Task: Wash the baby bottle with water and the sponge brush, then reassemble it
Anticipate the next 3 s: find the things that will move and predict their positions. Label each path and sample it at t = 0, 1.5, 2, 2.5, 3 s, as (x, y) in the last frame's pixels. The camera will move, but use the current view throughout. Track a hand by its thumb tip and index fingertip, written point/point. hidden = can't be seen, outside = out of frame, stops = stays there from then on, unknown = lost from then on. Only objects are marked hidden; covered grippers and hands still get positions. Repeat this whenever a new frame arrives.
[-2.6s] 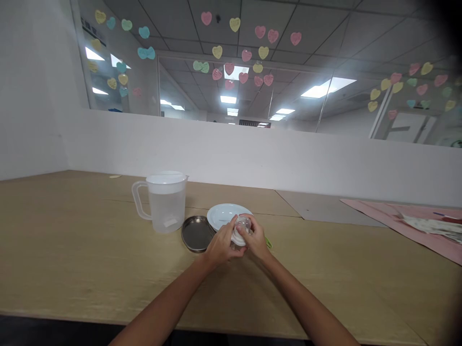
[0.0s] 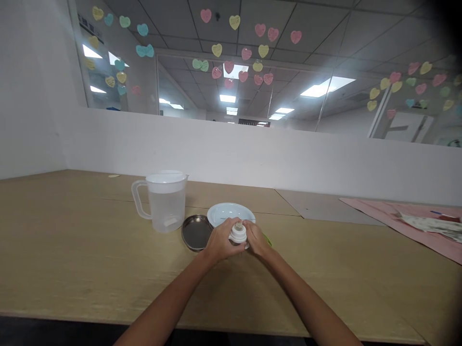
right hand: (246, 222)/(239, 230) (231, 236)/(237, 226) stops

